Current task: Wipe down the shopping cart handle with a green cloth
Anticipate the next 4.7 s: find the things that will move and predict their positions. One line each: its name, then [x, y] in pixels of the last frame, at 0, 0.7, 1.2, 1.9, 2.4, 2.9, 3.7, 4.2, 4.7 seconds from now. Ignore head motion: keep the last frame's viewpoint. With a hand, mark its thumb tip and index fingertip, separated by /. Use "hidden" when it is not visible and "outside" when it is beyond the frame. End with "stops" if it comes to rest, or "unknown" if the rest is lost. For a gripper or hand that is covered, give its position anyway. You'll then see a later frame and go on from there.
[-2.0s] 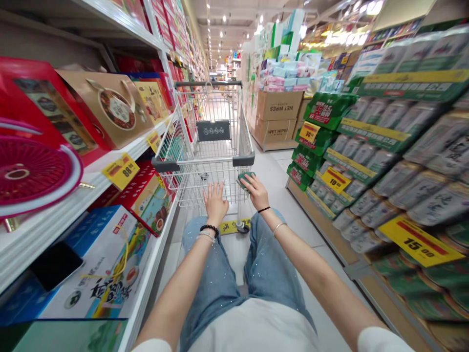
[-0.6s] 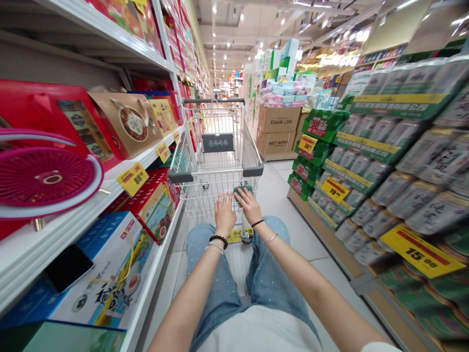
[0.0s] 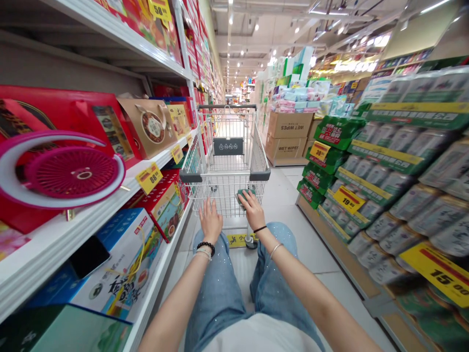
green scouring cloth: [244, 196] [238, 190] [239, 194] [243, 190] [250, 194] [246, 199] [239, 198] [236, 200] [233, 203]
metal wire shopping cart: [227, 164] [224, 162] [228, 164] [232, 165] [236, 165] stops
left hand: [217, 215]/[214, 200] [210, 211]/[208, 194] [215, 214]/[214, 197] [221, 215]/[221, 198] [228, 217]/[229, 200] [229, 217]/[230, 201] [213, 218]/[215, 202] [213, 220]/[215, 203] [218, 221]/[219, 204]
right hand: [250, 205]/[237, 196] [238, 201]/[228, 193] [241, 204]/[230, 195] [246, 203]/[234, 194] [251, 205]/[240, 196] [248, 208]/[236, 200] [243, 208]/[231, 200] [239, 209]/[226, 201] [238, 210]/[227, 201]

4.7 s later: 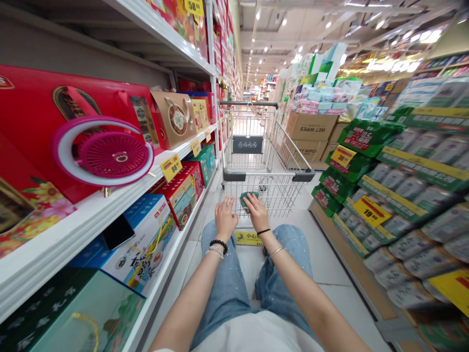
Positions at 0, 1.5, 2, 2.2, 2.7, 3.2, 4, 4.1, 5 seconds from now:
green scouring cloth: [248, 198] [246, 192] [249, 196] [248, 197] [249, 192] [259, 178] [282, 174] [286, 175] [309, 175]
metal wire shopping cart: [258, 163] [262, 162] [265, 164] [265, 164] [264, 163] [264, 162] [263, 161] [264, 161] [271, 162]
left hand: [232, 214]/[234, 198] [227, 216]/[236, 196] [231, 216]/[240, 197] [230, 211]/[238, 193] [234, 192]/[244, 172] [236, 193]/[242, 172] [245, 176]/[244, 174] [249, 177]/[248, 175] [270, 176]/[276, 170]
right hand: [253, 206]/[242, 197] [250, 203]/[240, 192] [254, 206]/[242, 195] [254, 205]/[242, 194] [253, 203]/[242, 194] [263, 191]/[251, 180] [287, 187]/[274, 176] [292, 187]/[279, 176] [308, 189]/[309, 168]

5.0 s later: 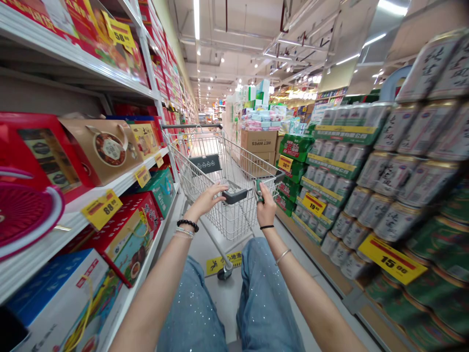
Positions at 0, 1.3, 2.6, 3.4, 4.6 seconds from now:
green scouring cloth: [259, 190] [289, 185] [288, 192] [290, 187] [272, 184]
metal wire shopping cart: [224, 184] [224, 180] [208, 187] stops
left hand: [225, 198]/[230, 190] [251, 189]/[248, 184] [261, 191]/[261, 189] [265, 189]/[267, 188] [221, 179]/[223, 182]
right hand: [262, 202]/[258, 184] [291, 198]/[285, 181] [290, 208]/[277, 195] [291, 203]/[280, 190] [270, 196]/[263, 182]

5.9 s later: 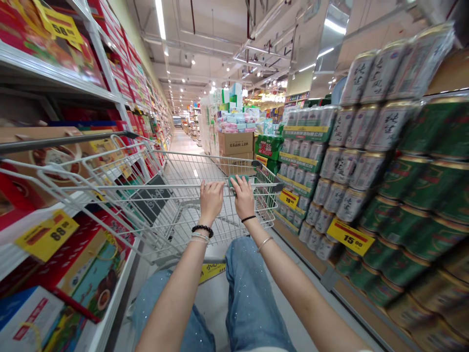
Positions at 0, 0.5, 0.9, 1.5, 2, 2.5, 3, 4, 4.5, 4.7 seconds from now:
green scouring cloth: [238, 182] [253, 184] [264, 183] [257, 183] [259, 182] [261, 182] [223, 181] [213, 180] [200, 182] [180, 186]
metal wire shopping cart: [187, 200] [182, 201] [184, 200] [185, 201] [185, 203] [188, 200] [193, 203] [199, 201] [201, 202] [205, 203]
left hand: [222, 188]/[226, 184] [208, 194]/[209, 185] [207, 196]/[208, 185] [174, 200]/[170, 183] [176, 203]/[175, 186] [150, 207]/[148, 185] [150, 207]/[149, 186] [155, 207]/[159, 186] [113, 215]/[98, 190] [113, 214]/[104, 191]
right hand: [242, 193]/[232, 180] [261, 192]/[252, 179] [267, 193]/[262, 178] [259, 194]/[255, 178] [259, 192]/[256, 177] [263, 191]/[259, 176] [227, 193]/[218, 179] [210, 192]/[205, 177] [201, 195]/[191, 180] [183, 199]/[172, 183]

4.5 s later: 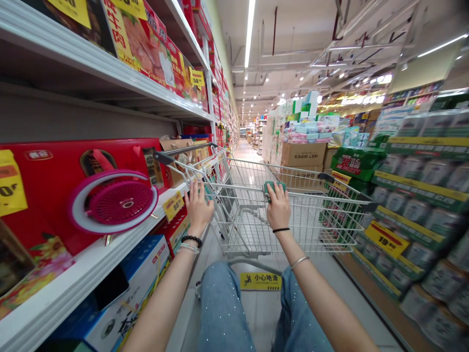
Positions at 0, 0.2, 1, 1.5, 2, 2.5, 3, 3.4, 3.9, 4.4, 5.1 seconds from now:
green scouring cloth: [274, 188] [256, 188] [236, 185] [227, 184] [228, 184] [280, 190] [241, 183] [227, 181] [253, 188] [259, 186] [339, 194]
metal wire shopping cart: [273, 207] [275, 210] [278, 206] [276, 205] [275, 204] [269, 204] [269, 201] [270, 202] [268, 206] [263, 204] [258, 202]
left hand: [210, 200]/[206, 180] [210, 199]/[207, 181] [211, 203]/[212, 183] [207, 203]/[212, 184] [211, 201]/[212, 183] [207, 198]/[212, 183] [211, 199]/[213, 182] [208, 200]/[210, 183] [205, 200]/[208, 183] [244, 198]/[248, 182] [244, 199]/[247, 183]
right hand: [273, 201]/[266, 184] [257, 200]/[250, 184] [235, 198]/[226, 182] [228, 196]/[219, 184] [227, 196]/[221, 182] [280, 202]/[271, 189] [237, 195]/[232, 181] [224, 187]/[220, 180] [262, 194]/[250, 183] [265, 197]/[252, 183] [346, 207]/[335, 189]

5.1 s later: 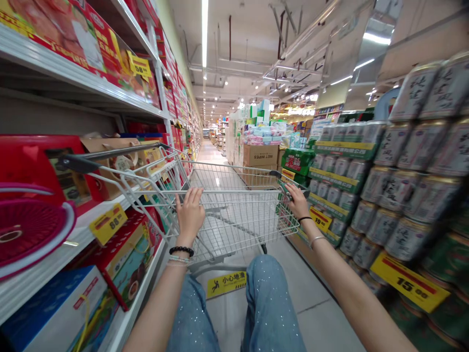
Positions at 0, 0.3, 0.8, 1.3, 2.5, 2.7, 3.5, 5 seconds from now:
green scouring cloth: [286, 191] [271, 188] [289, 184] [295, 190] [204, 190] [194, 190] [177, 203] [189, 201]
metal wire shopping cart: [216, 207] [216, 204] [217, 201] [219, 203] [231, 207] [233, 208] [228, 209] [226, 206]
left hand: [200, 206]/[204, 188] [254, 204]/[254, 186] [266, 201]/[266, 186] [264, 203]/[266, 187] [173, 207]/[171, 188] [156, 210]/[151, 188] [155, 214]/[153, 192] [169, 226]/[170, 206]
right hand: [292, 201]/[283, 186] [277, 200]/[269, 185] [293, 198]/[284, 184] [302, 199]/[292, 185] [199, 200]/[193, 188] [188, 203]/[181, 189] [175, 217]/[163, 208] [187, 215]/[177, 206]

